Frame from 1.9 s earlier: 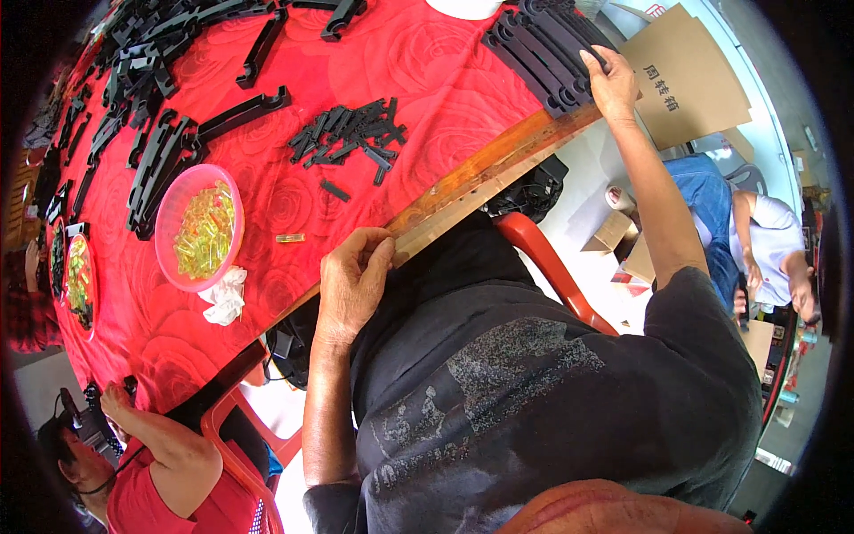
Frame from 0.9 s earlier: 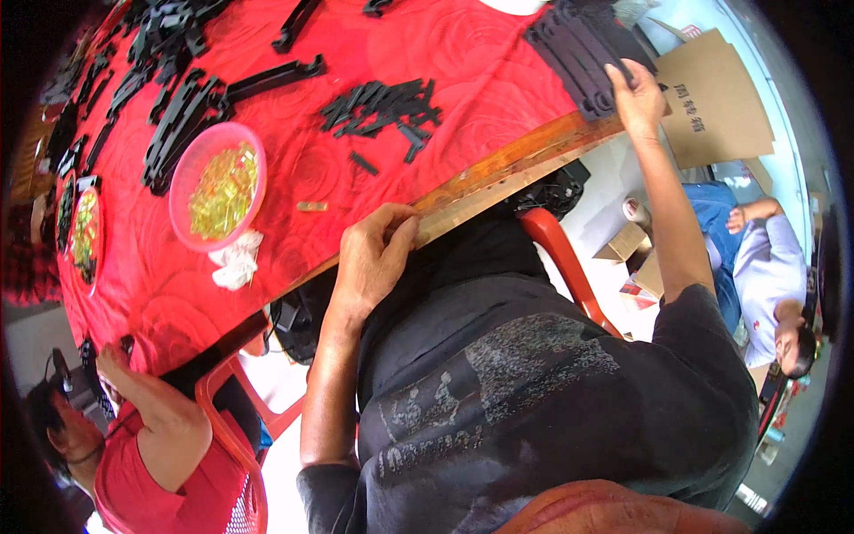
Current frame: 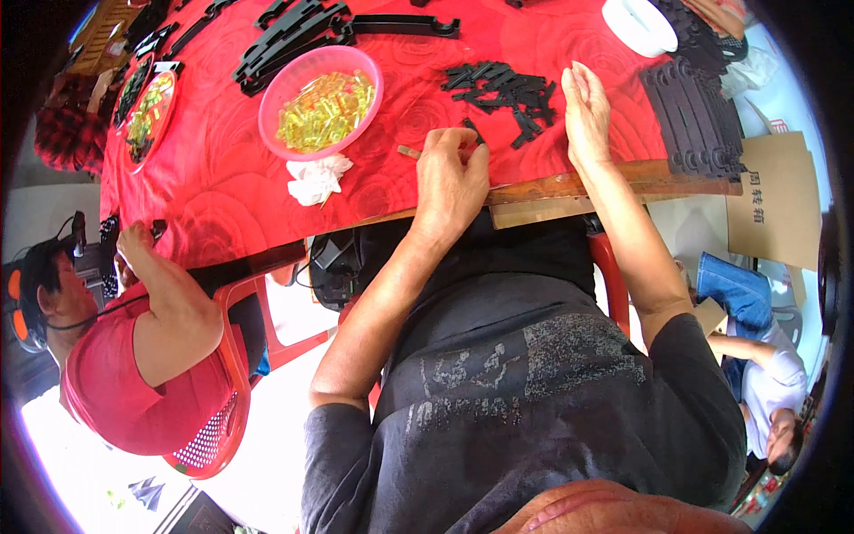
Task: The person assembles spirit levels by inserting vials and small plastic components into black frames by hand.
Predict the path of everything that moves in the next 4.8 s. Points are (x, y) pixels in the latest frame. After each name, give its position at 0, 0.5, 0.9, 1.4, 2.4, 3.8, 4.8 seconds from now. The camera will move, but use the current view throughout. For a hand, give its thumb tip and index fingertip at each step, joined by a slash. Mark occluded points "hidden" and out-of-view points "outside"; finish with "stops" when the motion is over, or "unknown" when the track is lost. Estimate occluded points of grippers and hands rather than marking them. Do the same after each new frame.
black spirit level frame: (404, 25) (404, 25) (398, 21) (431, 16) (534, 58) stops
bunch of black level frames: hidden outside outside outside outside outside (556, 39)
left hand: (483, 149)/(474, 137) (496, 149)/(497, 138) (504, 156)/(505, 150) (502, 163)/(504, 158) (501, 167)/(503, 160) (511, 172)/(513, 161) (509, 183)/(509, 167)
right hand: (566, 71)/(572, 63) (493, 28)/(499, 21) (420, 27)/(429, 2) (462, 25)/(468, 10) (549, 11)/(564, 25) outside outside

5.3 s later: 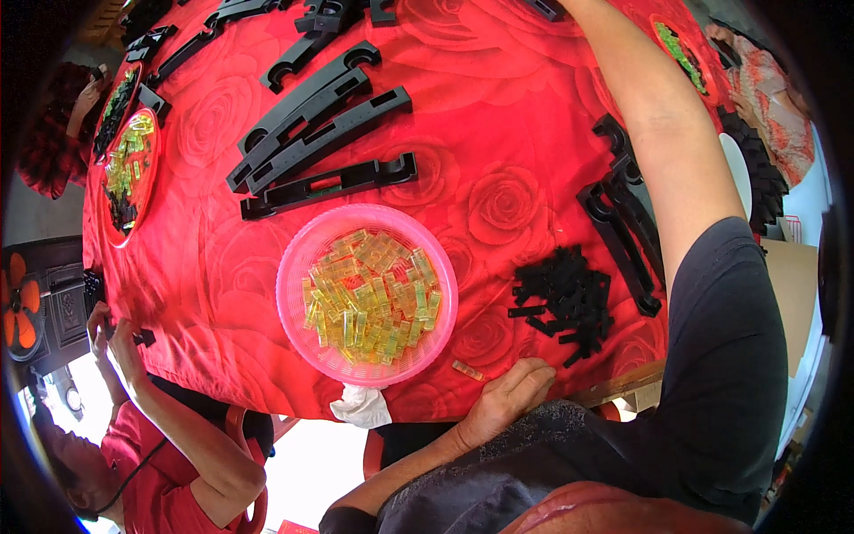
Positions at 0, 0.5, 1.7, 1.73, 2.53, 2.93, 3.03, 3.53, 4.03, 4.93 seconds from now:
black spirit level frame: hidden hidden (599, 52) (599, 52) (592, 45) (648, 80) (678, 122) (636, 328) (643, 333) (648, 345)
bunch of black level frames: (544, 8) (552, 14) (652, 153) (652, 153) (652, 153) (652, 153) (652, 153) (652, 153) (652, 153) hidden
left hand: (546, 386)/(551, 370) (545, 381)/(550, 371) (548, 382)/(552, 376) (550, 382)/(554, 377) (550, 378)/(554, 372) (546, 375)/(551, 371) (546, 375)/(551, 372) (541, 370)/(545, 367) (542, 359)/(547, 352) (554, 362)/(557, 354)
right hand: outside (531, 14)/outside (635, 76)/(638, 75) (621, 70)/(634, 70) (605, 55)/(606, 70) (682, 113)/(663, 118) (700, 164)/(673, 151) (618, 368)/(607, 335) (644, 360)/(625, 318) (626, 362)/(624, 335)

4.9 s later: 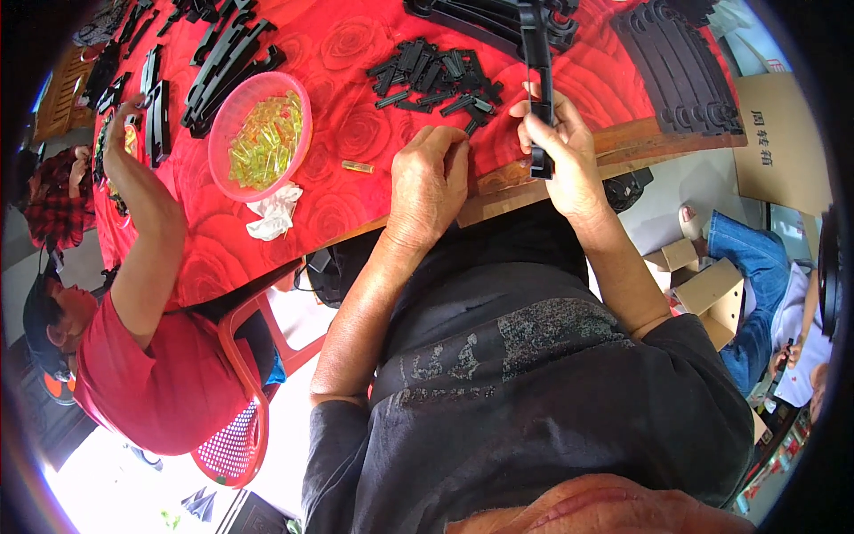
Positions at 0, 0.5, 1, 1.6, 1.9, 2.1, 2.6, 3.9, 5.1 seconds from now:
black spirit level frame: (539, 77) (492, 103) (487, 115) (476, 123) (457, 130) (452, 141) (459, 160) (457, 145) (460, 132)
yellow bubble vial: hidden hidden hidden hidden hidden (356, 132) (453, 164) (450, 145) (462, 134)
left hand: (461, 146)/(461, 137) (450, 167)/(448, 159) (268, 164)/(263, 160) (270, 171)/(260, 170) (273, 156)/(263, 157) (351, 143)/(341, 137) (440, 164)/(443, 151) (440, 150)/(447, 130) (466, 143)/(445, 127)
right hand: (537, 113)/(525, 94) (517, 105)/(490, 96) (514, 119)/(481, 104) (491, 138)/(463, 119) (471, 153)/(459, 122) (470, 157)/(455, 126) (473, 153)/(452, 146) (472, 153)/(456, 129) (477, 142)/(464, 119)

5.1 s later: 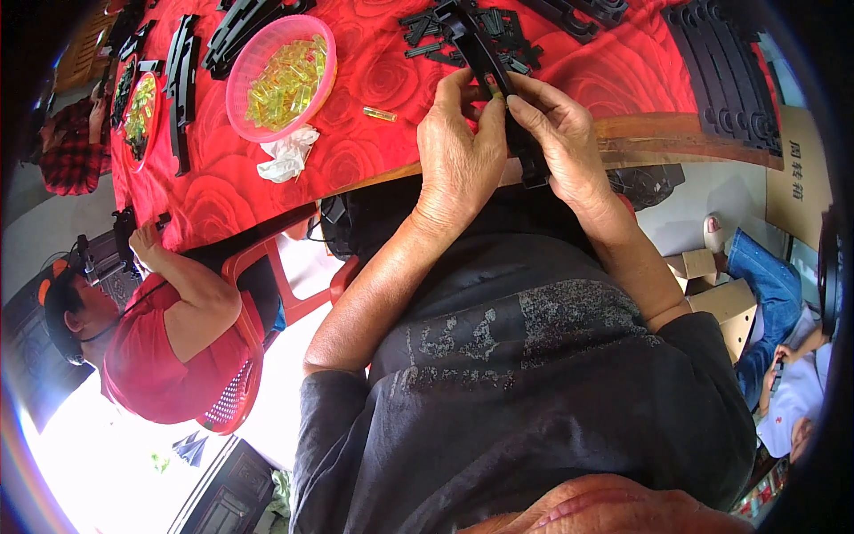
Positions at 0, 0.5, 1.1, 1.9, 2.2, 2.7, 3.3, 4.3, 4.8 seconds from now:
black spirit level frame: (494, 88) (496, 80) (516, 88) (515, 97) (519, 93) stops
yellow bubble vial: (495, 91) (496, 82) hidden hidden hidden (523, 96) (526, 96) hidden hidden
left hand: (498, 100)/(478, 82) (498, 94)/(488, 102) (509, 103)/(499, 104) (508, 108)/(506, 114) (511, 112)/(506, 119) (508, 121)/(504, 125) (509, 115)/(504, 132) (520, 105)/(505, 108) (522, 98)/(493, 94)
right hand: (510, 101)/(499, 77) (518, 103)/(501, 86) (538, 83)/(521, 77) (531, 88)/(520, 92) (534, 84)/(525, 92) (553, 79)/(536, 76) (550, 81)/(536, 77) (537, 86)/(528, 83) (541, 84)/(533, 82)

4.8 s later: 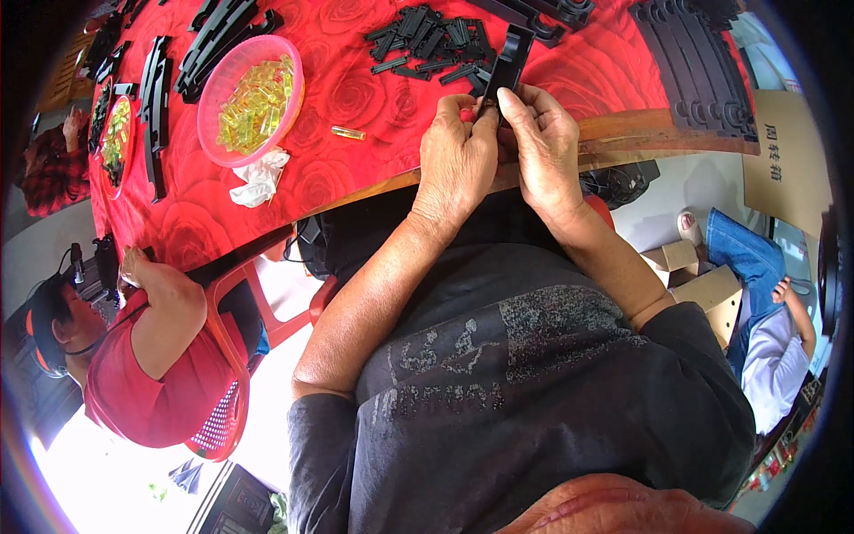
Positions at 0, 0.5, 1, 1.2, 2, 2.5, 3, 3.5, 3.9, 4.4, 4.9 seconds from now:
left hand: (488, 107)/(460, 105) (504, 168)/(500, 104) (494, 168)/(496, 103) (489, 166)/(496, 104) (491, 181)/(494, 131) (488, 181)/(490, 135) (497, 183)/(498, 131) (497, 181)/(493, 127) (498, 179)/(492, 117) (505, 173)/(497, 103) (497, 174)/(493, 138)
right hand: (507, 92)/(498, 91) (526, 79)/(508, 83) (524, 83)/(506, 87) (523, 85)/(503, 90) (526, 81)/(509, 83) (517, 87)/(503, 87) stops

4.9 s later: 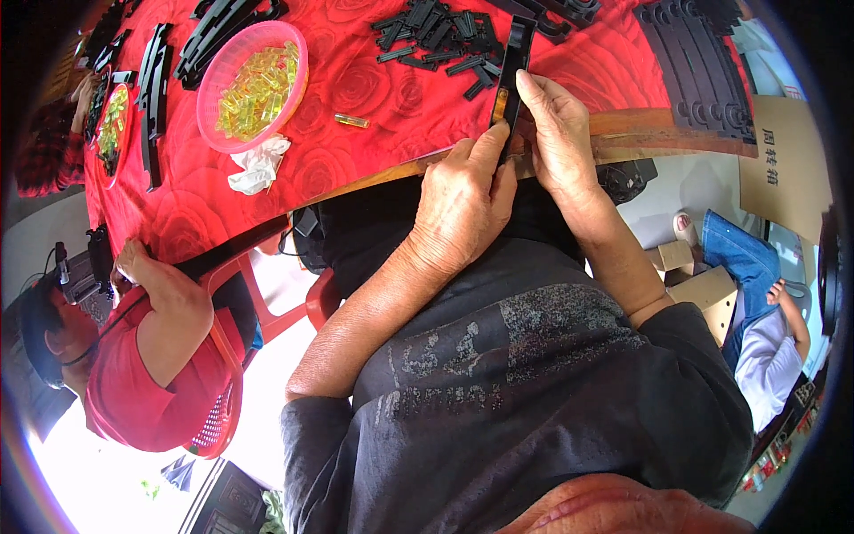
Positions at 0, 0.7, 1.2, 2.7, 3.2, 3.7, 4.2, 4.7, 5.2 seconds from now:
black spirit level frame: (504, 101) (493, 100) (496, 88) (527, 79) (521, 78) (517, 79) (517, 78) (514, 79) (507, 85)
yellow bubble vial: (500, 103) (491, 101) (495, 90) (526, 77) (521, 77) (517, 77) (516, 77) (514, 78) (505, 82)
small black plastic clip: hidden hidden hidden (447, 101) (442, 91) (446, 106) (450, 122) (456, 123) (485, 114)
left hand: (501, 165)/(497, 130) (498, 161)/(490, 127) (498, 151)/(468, 102) (437, 112)/(433, 105) (446, 98)/(432, 82) (444, 103)/(444, 94) (448, 147)/(441, 131) (444, 137)/(438, 122) (474, 121)/(482, 112)
right hand: (524, 76)/(506, 79) (512, 81)/(484, 84) (523, 81)/(484, 82) (554, 74)/(518, 68) (547, 73)/(506, 65) (543, 74)/(501, 65) (543, 74)/(502, 65) (539, 75)/(499, 65) (531, 78)/(503, 75)

